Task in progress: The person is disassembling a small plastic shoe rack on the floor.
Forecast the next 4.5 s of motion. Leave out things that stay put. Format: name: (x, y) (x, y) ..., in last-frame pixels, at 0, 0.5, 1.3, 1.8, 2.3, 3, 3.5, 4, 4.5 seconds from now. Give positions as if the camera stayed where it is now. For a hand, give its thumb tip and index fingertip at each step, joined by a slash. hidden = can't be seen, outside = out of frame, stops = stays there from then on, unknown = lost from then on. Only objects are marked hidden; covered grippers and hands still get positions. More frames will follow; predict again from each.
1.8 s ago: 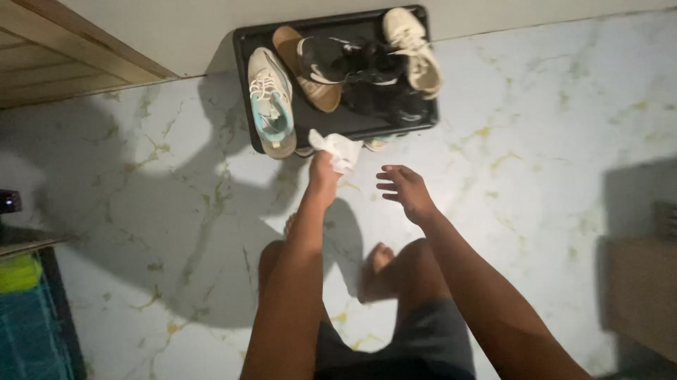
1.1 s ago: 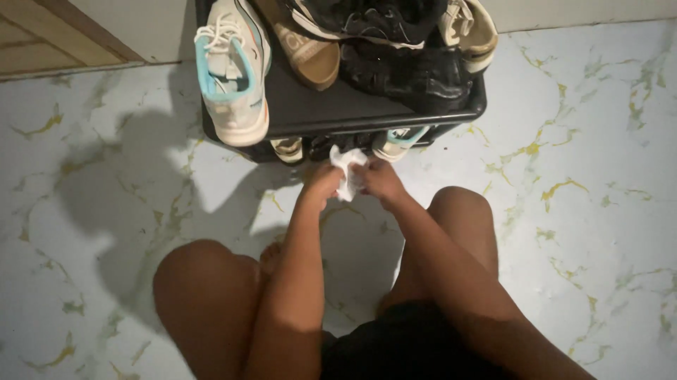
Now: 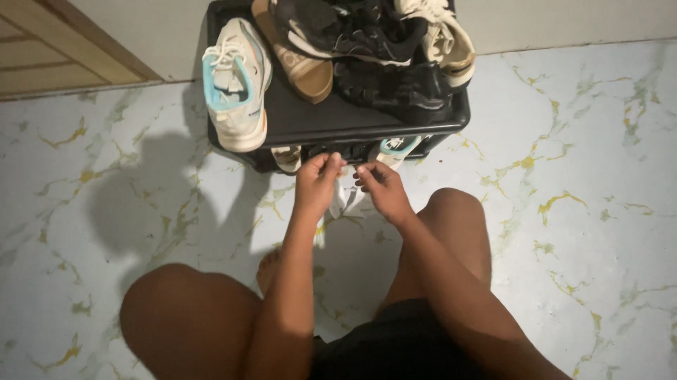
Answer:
white sneaker with teal lining: (236, 83) (236, 83) (236, 83) (236, 83) (227, 81) (269, 31) (580, 165) (532, 195) (496, 205)
left hand: (340, 158)/(345, 165) outside/(442, 371) (360, 142)/(355, 129) (343, 134)/(339, 124) (229, 107)/(207, 104) (283, 135)/(248, 94) (490, 224)/(500, 172) (490, 236)/(482, 203) (471, 246)/(468, 225)
right hand: (359, 169)/(356, 172) (360, 167)/(358, 171) (425, 132)/(420, 139) (351, 148)/(349, 149) (258, 132)/(261, 100) (309, 115)/(315, 90) (506, 214)/(527, 205) (507, 232)/(518, 231) (475, 240)/(487, 236)

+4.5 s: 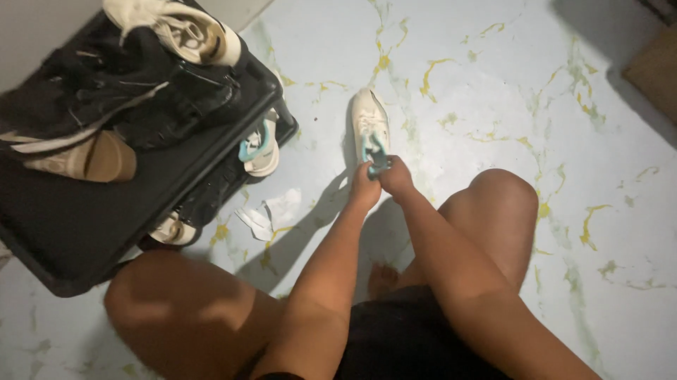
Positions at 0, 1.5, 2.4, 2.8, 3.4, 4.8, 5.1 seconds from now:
white sneaker with teal lining: (370, 131) (370, 153) (370, 153) (374, 147) (371, 145) (395, 145) (395, 145)
white sneaker with teal lining: (259, 146) (294, 155) (287, 166) (324, 191) (327, 156) (391, 138) (391, 138)
left hand: (378, 178)/(366, 160) (289, 178)/(297, 174) (296, 199)/(289, 195) (327, 228)/(322, 228) (336, 192)/(332, 179) (301, 172)/(306, 171) (237, 197)/(244, 193)
right hand: (379, 169)/(388, 157) (291, 171)/(299, 172) (325, 190)/(328, 179) (362, 176)/(381, 166) (369, 182)/(374, 171) (323, 166)/(332, 155) (262, 189)/(265, 187)

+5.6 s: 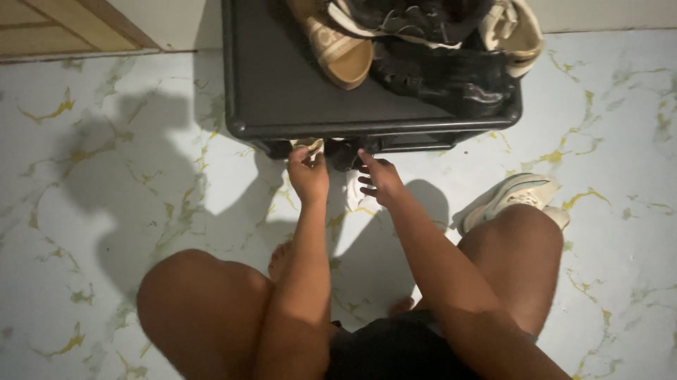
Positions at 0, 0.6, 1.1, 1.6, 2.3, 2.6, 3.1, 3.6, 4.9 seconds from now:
cream sneaker with black stripes: (308, 149) (306, 142) (315, 139) (310, 152) (417, 209) (471, 199) (510, 158) (522, 174) (522, 174)
black strappy sandal: (344, 154) (357, 158) (366, 164) (379, 165) (449, 207) (509, 204) (552, 163) (562, 185) (562, 185)
tan slide sandal: (333, 44) (333, 44) (333, 44) (333, 44) (333, 44) (333, 44) (333, 44) (333, 44) (356, 43)
black sneaker with white sole: (407, 19) (407, 19) (407, 19) (407, 19) (407, 19) (407, 19) (407, 19) (407, 19) outside
left hand: (322, 153)/(310, 148) (317, 144)/(309, 137) (327, 142)/(320, 137) (330, 168)/(315, 164) (417, 251)/(408, 240) (452, 242)/(451, 227) (492, 199)/(492, 182) (480, 182)/(481, 169) (400, 31)/(377, 38)
right hand: (362, 153)/(369, 160) (341, 165)/(344, 164) (356, 168)/(366, 157) (376, 177)/(384, 173) (438, 216)/(441, 204) (489, 219)/(493, 207) (503, 202)/(509, 189) (485, 179)/(488, 169) (490, 43)/(500, 34)

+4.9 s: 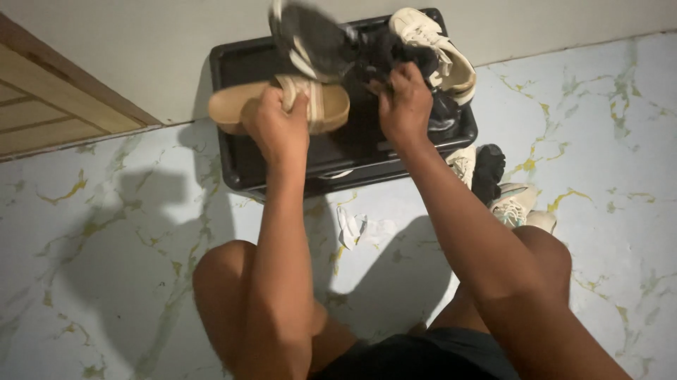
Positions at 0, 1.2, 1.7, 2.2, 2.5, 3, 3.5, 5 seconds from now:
white sneaker with teal lining: (512, 206) (512, 206) (512, 206) (506, 235) (511, 231) (538, 228) stops
tan slide sandal: (280, 107) (522, 264) (488, 243) (454, 251) (457, 249) (469, 253) (494, 252) (494, 252)
black sneaker with white sole: (349, 47) (590, 286) (607, 278) stops
left hand: (307, 93)/(290, 101) (514, 269)/(509, 262) (476, 251)/(471, 245) (449, 263)/(439, 260) (461, 267)/(453, 265) (429, 267)/(427, 267) (378, 196)/(370, 191) (348, 187)/(341, 186)
right hand: (383, 90)/(388, 83) (562, 291)/(562, 297) (496, 264)/(493, 264) (462, 259)/(492, 256) (469, 254)/(499, 253) (454, 256)/(473, 243) (406, 252)/(414, 233) (385, 192)/(389, 182)

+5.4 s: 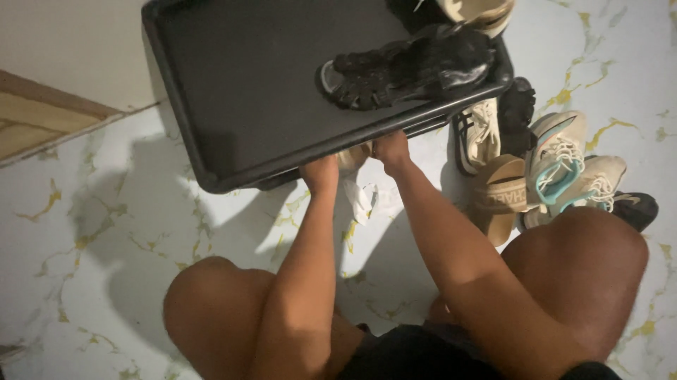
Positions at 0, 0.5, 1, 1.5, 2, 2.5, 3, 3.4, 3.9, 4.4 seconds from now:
tan slide sandal: (349, 158) (388, 210) (511, 172) (502, 126) (505, 142) stops
black sneaker with white sole: hidden (395, 159) (528, 132) (510, 102) (515, 108) stops
black strappy sandal: (407, 71) (407, 71) (407, 71) (407, 71) (407, 71) (376, 78) (370, 72) (518, 90) outside (570, 214)
cream sneaker with black stripes: (476, 14) (476, 14) (476, 14) (476, 14) (476, 14) outside outside (519, 11) outside (597, 218)
left hand: (329, 143)/(322, 147) (388, 182)/(383, 192) (534, 156)/(497, 166) (506, 149)/(489, 114) (501, 160)/(495, 134) (439, 79)/(415, 14) (414, 84)/(414, 73) (538, 102)/(543, 93) (630, 213)/(664, 220) (534, 236)/(558, 238)
right hand: (376, 132)/(378, 130) (446, 177)/(452, 179) (581, 200)/(560, 200) (511, 173)/(502, 178) (488, 151)/(501, 158) (473, 63)/outside (461, 43)/(483, 29) (535, 129)/(562, 115) (631, 234)/(648, 244) (576, 250)/(590, 235)

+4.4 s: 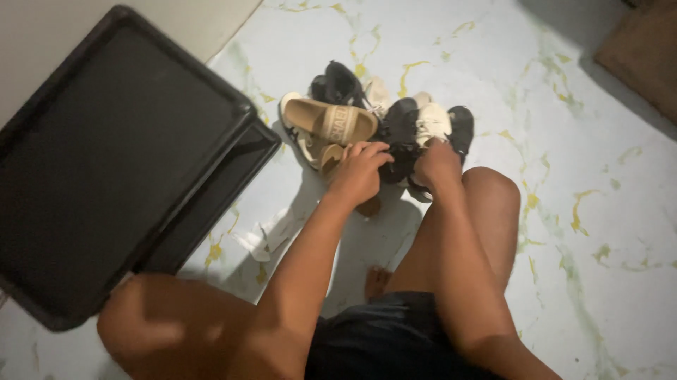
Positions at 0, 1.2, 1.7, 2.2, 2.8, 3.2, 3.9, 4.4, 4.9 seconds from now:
black strappy sandal: (398, 137) (392, 169) stops
cream sneaker with black stripes: (433, 129) (431, 153) stops
left hand: (371, 168)/(388, 160) (153, 207)/(143, 206) (78, 278)/(61, 274) (116, 302)/(99, 298) (119, 298)/(108, 299) (132, 285)/(122, 282) (127, 285)/(117, 282) (128, 276)/(122, 275) (140, 257)/(138, 260)
right hand: (421, 161)/(426, 145) (186, 191)/(193, 187) (145, 188)/(167, 188) (183, 205)/(195, 215) (172, 220)/(197, 220) (171, 221)/(189, 222) (161, 221)/(182, 222) (173, 210)/(200, 204) (199, 193)/(221, 196)

